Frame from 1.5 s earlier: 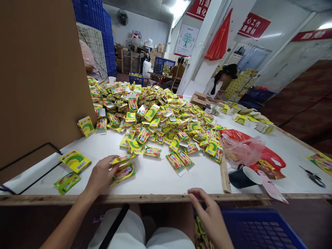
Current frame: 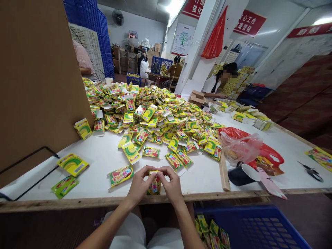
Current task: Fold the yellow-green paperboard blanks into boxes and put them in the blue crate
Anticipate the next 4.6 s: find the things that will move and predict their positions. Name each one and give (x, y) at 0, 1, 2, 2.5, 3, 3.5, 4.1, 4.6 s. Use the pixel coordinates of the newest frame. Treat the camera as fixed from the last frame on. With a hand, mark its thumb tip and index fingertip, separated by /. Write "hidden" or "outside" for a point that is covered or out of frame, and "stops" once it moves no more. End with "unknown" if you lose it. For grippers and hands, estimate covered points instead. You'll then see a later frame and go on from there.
yellow-green paperboard box: (121, 176) (139, 181) (149, 184) (150, 184) (152, 184) hidden hidden hidden
yellow-green paperboard box: (131, 153) (131, 153) (131, 153) (131, 153) (131, 153) (141, 150) (150, 183) (149, 182)
left hand: (156, 172)/(158, 170) (131, 181)/(141, 171) (147, 175)/(149, 166) (151, 170)/(152, 170) (145, 173)/(150, 171) (138, 156)/(140, 150) (149, 172)/(151, 168) (150, 169)/(150, 170)
right hand: (160, 171)/(158, 171) (171, 184)/(169, 179) (156, 172)/(155, 168) (154, 171)/(154, 171) (163, 175)/(160, 176) (186, 185)/(183, 182) (156, 170)/(154, 169) (154, 169)/(152, 169)

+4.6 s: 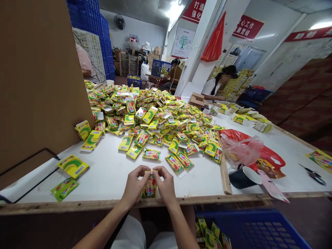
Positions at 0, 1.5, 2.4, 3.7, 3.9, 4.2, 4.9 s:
yellow-green paperboard box: (151, 154) (153, 182) (154, 185) hidden hidden hidden hidden
yellow-green paperboard box: (174, 164) (174, 164) (174, 164) (173, 161) (162, 172) (156, 185) (154, 187)
left hand: (150, 172)/(151, 173) (154, 180)/(152, 168) (155, 177)/(157, 176) (152, 179)/(154, 178) (152, 180)/(152, 170) (154, 183)/(153, 172) (154, 175)/(155, 173)
right hand: (154, 172)/(153, 172) (160, 177)/(163, 172) (159, 176)/(157, 174) (176, 167)/(176, 171) (174, 172)/(172, 172) (165, 179)/(165, 173) (158, 175)/(156, 174)

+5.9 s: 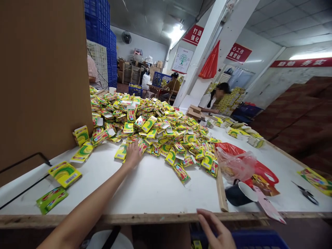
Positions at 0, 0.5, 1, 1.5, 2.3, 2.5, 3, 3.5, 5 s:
yellow-green paperboard box: (140, 146) (149, 190) (153, 195) (151, 198) (197, 215) hidden hidden hidden hidden
yellow-green paperboard box: (135, 160) (135, 160) (135, 160) (135, 160) (135, 160) (136, 158) (155, 197) (150, 198) (151, 199)
left hand: (143, 150)/(140, 141) (143, 195)/(143, 185) (152, 191)/(157, 191) (152, 185)/(154, 186) (144, 171)/(143, 162) (141, 164)/(138, 156) (149, 196)/(150, 180) (147, 189)/(148, 184) (148, 186)/(150, 186)
right hand: (195, 217)/(194, 212) (159, 194)/(162, 189) (159, 189)/(156, 189) (157, 186)/(154, 186) (198, 202)/(196, 201) (210, 216)/(210, 214) (159, 189)/(160, 184) (155, 188)/(155, 184) (153, 186)/(152, 187)

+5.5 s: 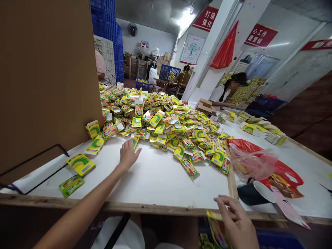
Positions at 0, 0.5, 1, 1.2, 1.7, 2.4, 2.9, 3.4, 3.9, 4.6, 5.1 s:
yellow-green paperboard box: (133, 144) (155, 185) (154, 190) (153, 192) (152, 193) hidden hidden hidden hidden hidden hidden
yellow-green paperboard box: hidden hidden hidden hidden (164, 165) (166, 172) (169, 182) (160, 188) (158, 191) (156, 190) (157, 194)
left hand: (142, 151)/(136, 142) (154, 181)/(153, 173) (153, 180)/(155, 174) (153, 180)/(155, 180) (154, 180)/(156, 181) (159, 176)/(164, 168) (165, 180)/(169, 181) (158, 189)/(157, 173) (155, 189)/(158, 179) (156, 186)/(157, 174) (158, 180)/(159, 180)
right hand: (212, 201)/(211, 200) (162, 182)/(164, 179) (161, 179)/(160, 176) (158, 181)/(156, 179) (156, 181)/(155, 180) (192, 203)/(190, 203) (172, 181)/(172, 174) (166, 184)/(172, 178) (165, 181)/(160, 178) (163, 179)/(162, 173) (161, 180)/(159, 179)

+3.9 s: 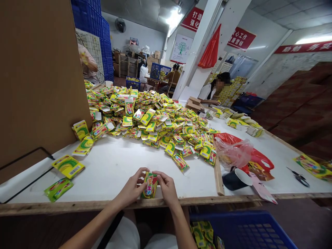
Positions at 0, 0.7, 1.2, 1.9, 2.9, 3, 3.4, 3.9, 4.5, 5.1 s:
yellow-green paperboard box: (85, 146) (85, 146) (85, 146) (85, 146) (85, 142) (97, 146) (142, 177) (149, 183) (149, 184) (147, 185)
left hand: (148, 183)/(150, 173) (148, 180)/(149, 169) (150, 174)/(151, 175) (150, 175)/(152, 173) (97, 146)/(88, 140) (103, 149)/(97, 145) (144, 178)/(145, 170) (147, 179)/(150, 174) (148, 177)/(149, 173) (149, 172)/(150, 174)

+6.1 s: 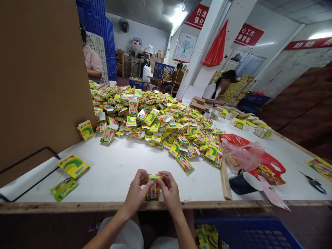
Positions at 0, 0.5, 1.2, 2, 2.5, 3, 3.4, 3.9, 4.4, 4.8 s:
yellow-green paperboard box: (153, 187) (154, 187) (155, 188) (155, 190) (156, 190) (155, 189) (156, 188) (156, 188) (155, 189) (167, 192)
left hand: (153, 180)/(149, 177) (153, 180)/(151, 180) (153, 182)/(154, 179) (156, 185)/(159, 181) (158, 185)/(161, 184) (158, 185)/(162, 185) (155, 184)/(160, 180) (153, 185)/(156, 179) (155, 187)/(158, 181) (151, 185)/(154, 175)
right hand: (159, 179)/(159, 174) (160, 175)/(157, 177) (162, 179)/(163, 180) (163, 177)/(164, 180) (164, 183)/(163, 183) (162, 185)/(162, 186) (163, 185)/(164, 179) (164, 185)/(163, 182) (161, 188)/(161, 181) (179, 191)/(175, 188)

